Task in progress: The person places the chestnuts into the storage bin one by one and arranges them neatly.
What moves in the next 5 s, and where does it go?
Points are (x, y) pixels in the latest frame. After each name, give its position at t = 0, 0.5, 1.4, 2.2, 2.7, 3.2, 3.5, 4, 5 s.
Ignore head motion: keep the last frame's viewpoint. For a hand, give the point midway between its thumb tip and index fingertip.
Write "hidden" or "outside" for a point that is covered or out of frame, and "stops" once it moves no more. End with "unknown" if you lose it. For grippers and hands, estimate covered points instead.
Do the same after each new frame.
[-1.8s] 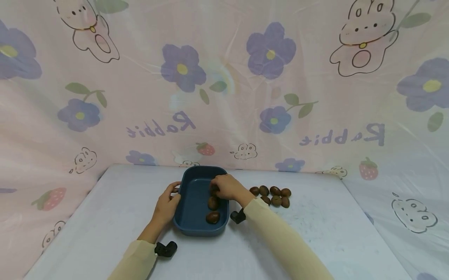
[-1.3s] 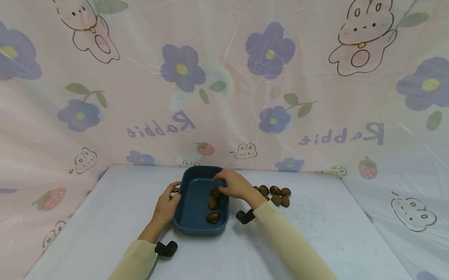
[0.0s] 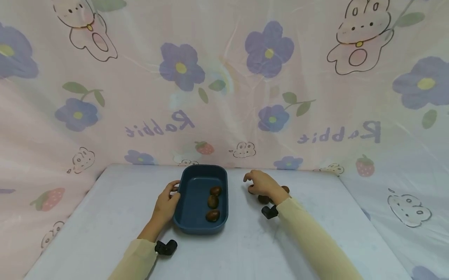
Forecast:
brown chestnut: (253, 189) (253, 189) (252, 188) (248, 184) (244, 180) (238, 175) (232, 173) (222, 174) (217, 177)
right hand: (249, 186) (250, 187) (253, 191) (249, 187) (244, 183) (237, 177) (231, 175) (222, 176) (216, 180)

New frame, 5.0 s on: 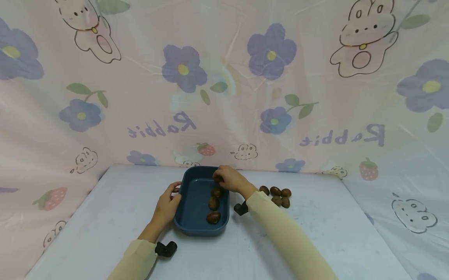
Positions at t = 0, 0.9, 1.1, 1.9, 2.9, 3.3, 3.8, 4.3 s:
right hand: (218, 182) (218, 183) (218, 184) (217, 185) (222, 178) (236, 178) (249, 185) (261, 196)

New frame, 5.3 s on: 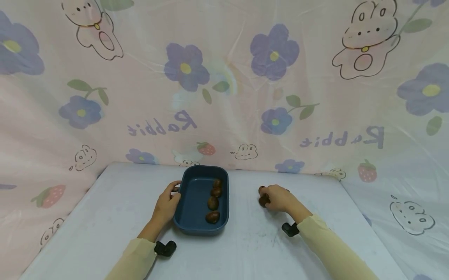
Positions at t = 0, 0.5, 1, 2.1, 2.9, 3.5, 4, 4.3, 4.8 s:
brown chestnut: (265, 200) (263, 200) (257, 195) (231, 194) (205, 207) (200, 211) (200, 213) stops
right hand: (266, 203) (265, 204) (257, 199) (232, 197) (203, 211) (199, 216) stops

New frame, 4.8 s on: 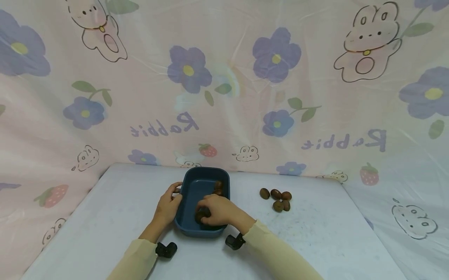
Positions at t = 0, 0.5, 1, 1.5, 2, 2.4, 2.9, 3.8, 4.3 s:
right hand: (200, 218) (213, 208) (227, 202) (243, 199) (263, 200) (274, 202) (281, 206) stops

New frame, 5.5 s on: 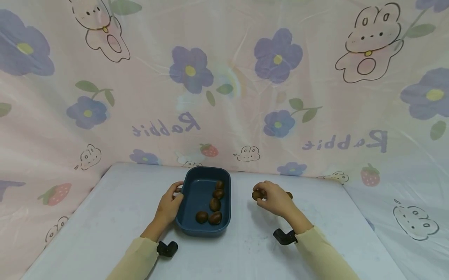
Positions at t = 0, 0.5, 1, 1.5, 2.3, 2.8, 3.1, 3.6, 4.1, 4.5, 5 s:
brown chestnut: (257, 194) (250, 190) (235, 190) (219, 194) (207, 201) (205, 203) stops
right hand: (258, 198) (251, 193) (236, 193) (219, 197) (206, 203) (205, 205) (205, 206) (205, 207) (205, 207) (206, 205) (217, 198)

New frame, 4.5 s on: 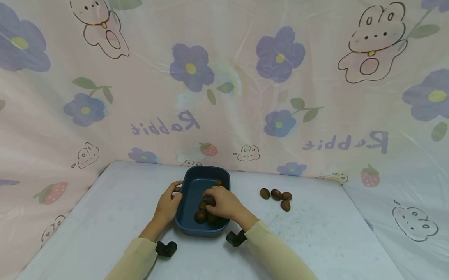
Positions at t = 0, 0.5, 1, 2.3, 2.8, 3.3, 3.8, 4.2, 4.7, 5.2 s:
brown chestnut: (286, 205) (286, 205) (286, 205) (286, 205) (286, 205) (286, 205) (285, 205) (286, 205) (285, 204) (282, 197)
right hand: (206, 204) (217, 198) (234, 195) (281, 201) (287, 205) (288, 207) (288, 208) (287, 209) (286, 207) (282, 200)

